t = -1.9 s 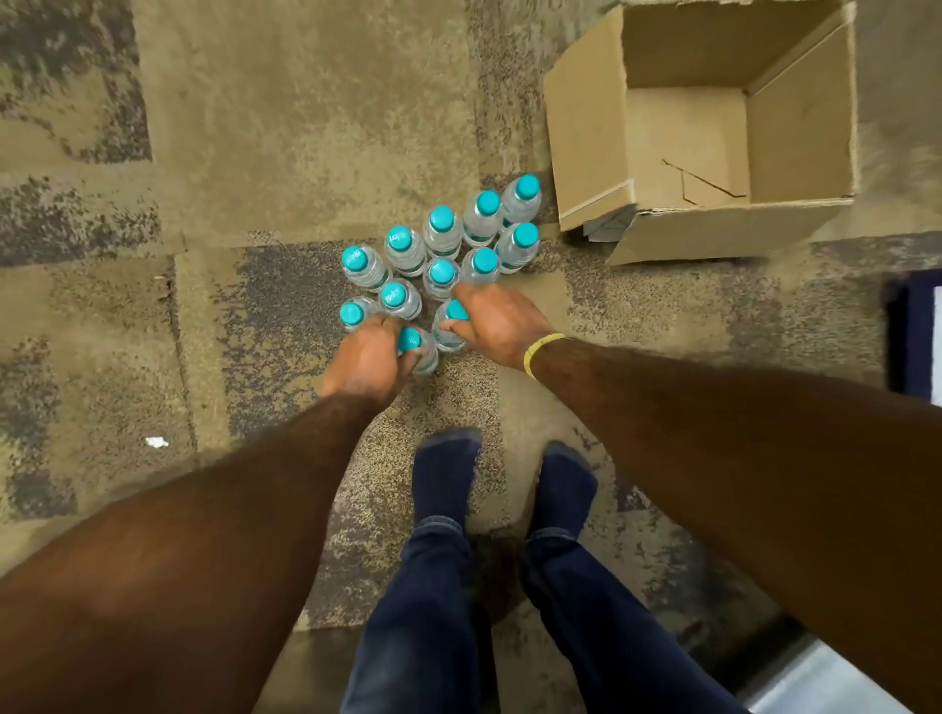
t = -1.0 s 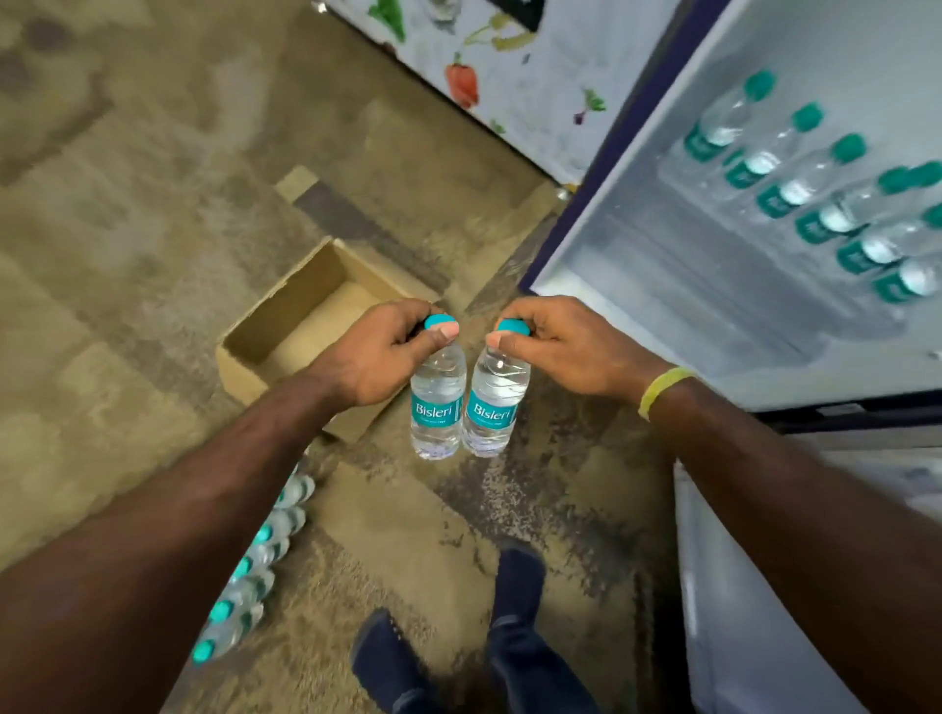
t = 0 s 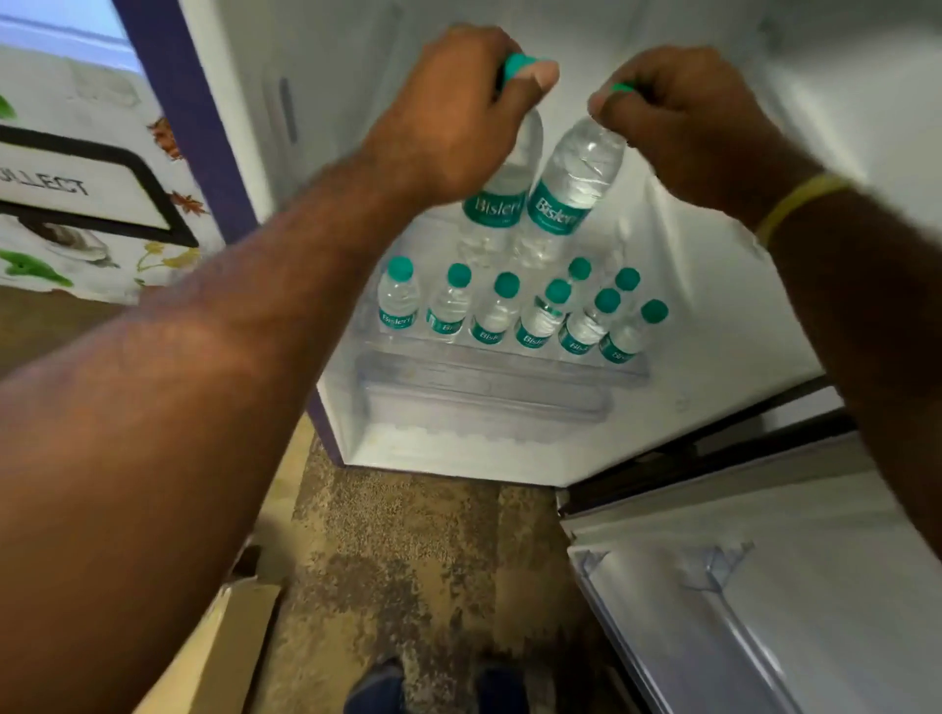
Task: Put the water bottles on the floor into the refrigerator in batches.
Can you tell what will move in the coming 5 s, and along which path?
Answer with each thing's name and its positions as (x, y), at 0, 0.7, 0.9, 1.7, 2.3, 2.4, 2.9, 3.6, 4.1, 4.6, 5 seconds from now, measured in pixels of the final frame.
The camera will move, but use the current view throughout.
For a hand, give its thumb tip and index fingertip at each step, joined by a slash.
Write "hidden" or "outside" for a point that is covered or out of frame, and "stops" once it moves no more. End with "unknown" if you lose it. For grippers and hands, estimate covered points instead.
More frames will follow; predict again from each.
small water bottle with teal cap: (502, 169) (498, 244) (489, 264) (478, 269) (475, 266) (475, 266) (475, 266) hidden hidden hidden hidden
small water bottle with teal cap: (573, 180) (537, 261) (531, 275) (528, 277) stops
left hand: (549, 48)/(520, 81) (529, 206)/(509, 200) (522, 233)/(503, 224) (494, 246)/(484, 228) (449, 368)/(420, 315) (407, 453)/(373, 399) outside outside outside outside outside
right hand: (593, 96)/(597, 119) (533, 226)/(541, 224) (527, 246)/(535, 240) (522, 255)/(522, 238) (458, 357)/(461, 293) (438, 425)/(440, 356) (319, 672)/(301, 588) outside outside outside outside

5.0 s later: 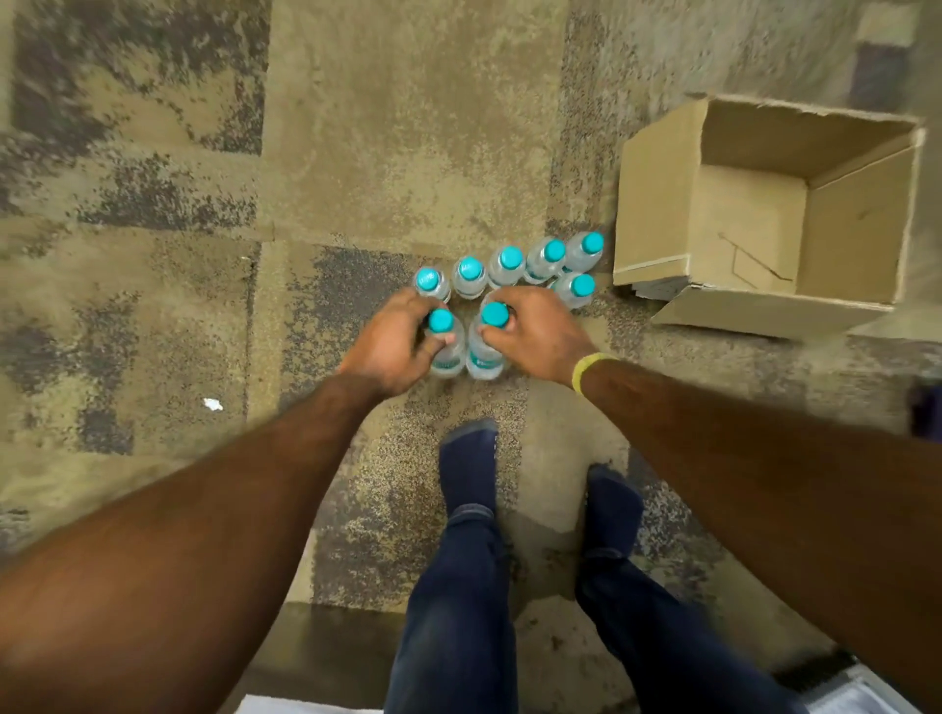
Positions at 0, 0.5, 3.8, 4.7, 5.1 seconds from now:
small water bottle with teal cap: (446, 343) (804, 378) outside outside outside
small water bottle with teal cap: (489, 342) (906, 408) outside outside outside
left hand: (456, 330)/(450, 309) (941, 327)/(859, 325) outside outside (892, 427)/(889, 291)
right hand: (493, 327)/(501, 322) outside/(937, 345) outside outside outside

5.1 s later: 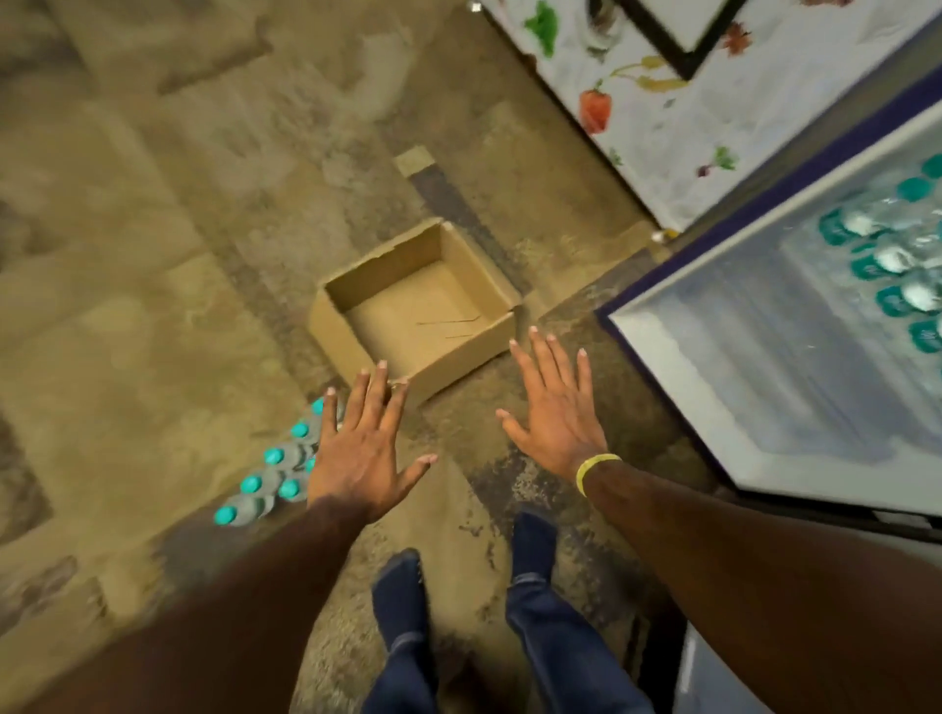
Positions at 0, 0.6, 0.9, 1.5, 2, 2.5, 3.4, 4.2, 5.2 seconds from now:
small water bottle with teal cap: (297, 487) (297, 487) (297, 487) (300, 490) (352, 440) (667, 331) outside outside outside
small water bottle with teal cap: hidden (297, 482) (297, 482) (315, 479) (386, 434) (737, 346) outside outside outside
left hand: (435, 447)/(397, 380) (276, 578)/(211, 552) (298, 524)/(257, 500) (301, 493)/(296, 480) (362, 407)/(344, 416) (715, 297)/(683, 298) outside outside outside
right hand: (500, 409)/(518, 339) (331, 528)/(313, 464) (322, 500)/(310, 460) (320, 471)/(318, 459) (383, 406)/(391, 401) (740, 310)/(746, 318) outside outside outside

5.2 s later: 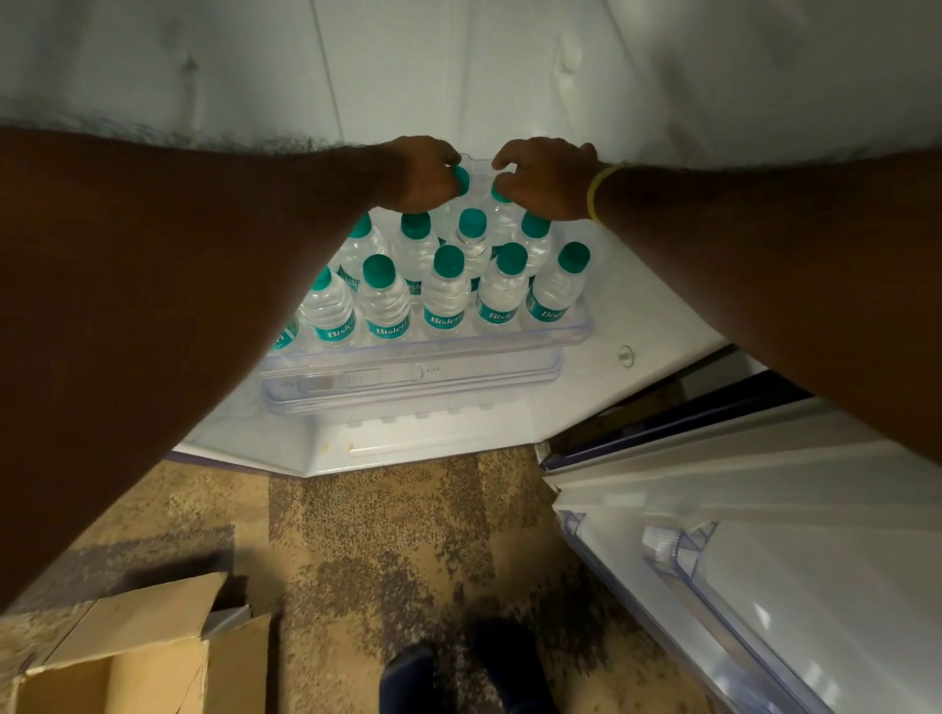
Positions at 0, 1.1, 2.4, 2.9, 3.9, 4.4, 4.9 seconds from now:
small water bottle with teal cap: outside outside outside outside outside outside (338, 315)
small water bottle with teal cap: outside outside outside outside outside (286, 675) (465, 278)
left hand: (454, 178)/(453, 156) outside/(167, 649) outside outside outside outside/(139, 690) (315, 155)/(301, 159)
right hand: (497, 175)/(500, 163) (310, 611)/(296, 522) outside outside outside (190, 688)/(235, 643) (423, 134)/(462, 176)

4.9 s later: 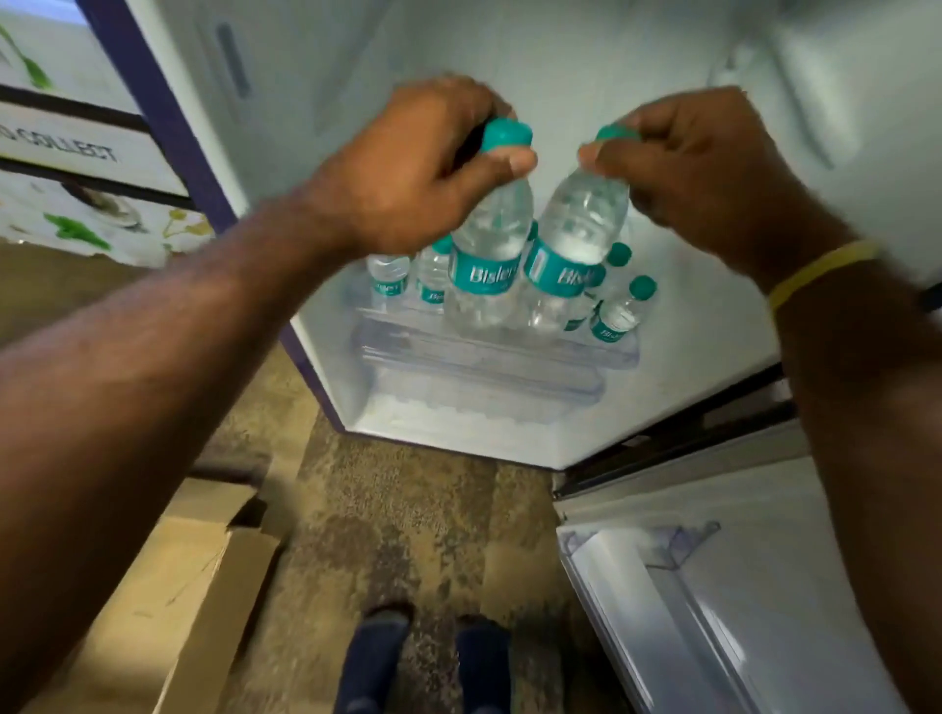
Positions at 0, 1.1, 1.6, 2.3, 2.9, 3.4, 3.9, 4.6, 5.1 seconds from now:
small water bottle with teal cap: (490, 236) (479, 179) (474, 194) (474, 198) stops
small water bottle with teal cap: (574, 240) (522, 193) (517, 208) stops
left hand: (534, 124)/(507, 135) (484, 152)/(487, 135) (478, 188)/(480, 176) (475, 188)/(485, 161) (459, 260)/(442, 203) (269, 560)/(231, 494) outside outside outside
right hand: (588, 133)/(597, 168) (515, 162)/(533, 154) (506, 194)/(525, 189) (518, 200)/(526, 184) (481, 258)/(489, 200) (340, 498)/(336, 427) outside outside outside

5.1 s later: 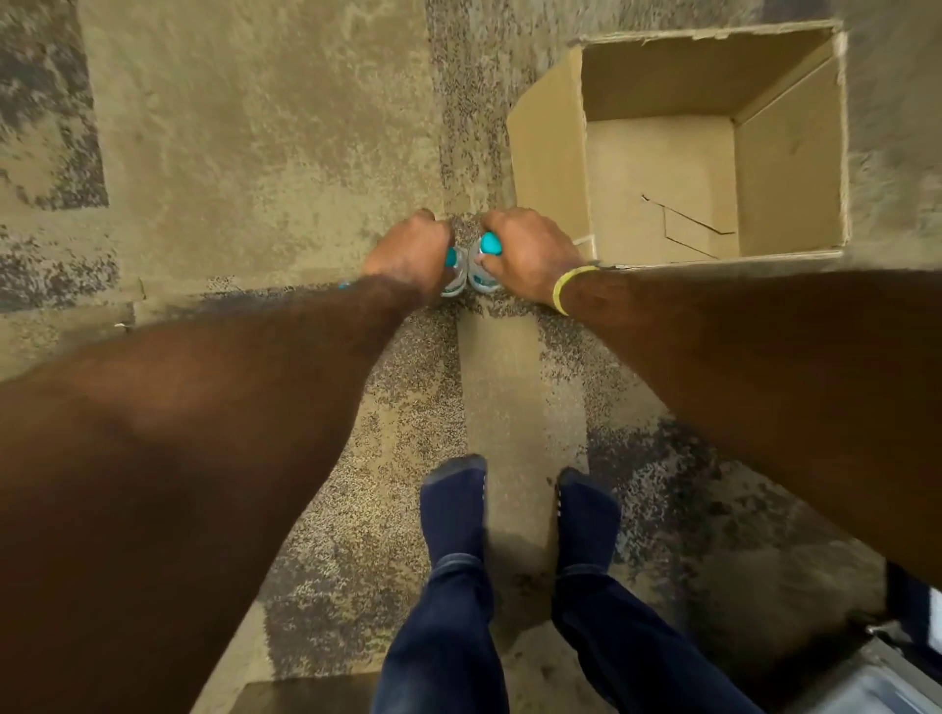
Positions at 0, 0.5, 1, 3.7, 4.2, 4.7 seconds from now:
small water bottle with teal cap: (452, 271) (586, 258) outside hidden hidden hidden
small water bottle with teal cap: (486, 265) (657, 302) outside hidden hidden hidden
left hand: (449, 268)/(443, 238) (619, 232)/(612, 202) outside unknown
right hand: (484, 255)/(488, 238) (696, 249)/(703, 259) outside unknown

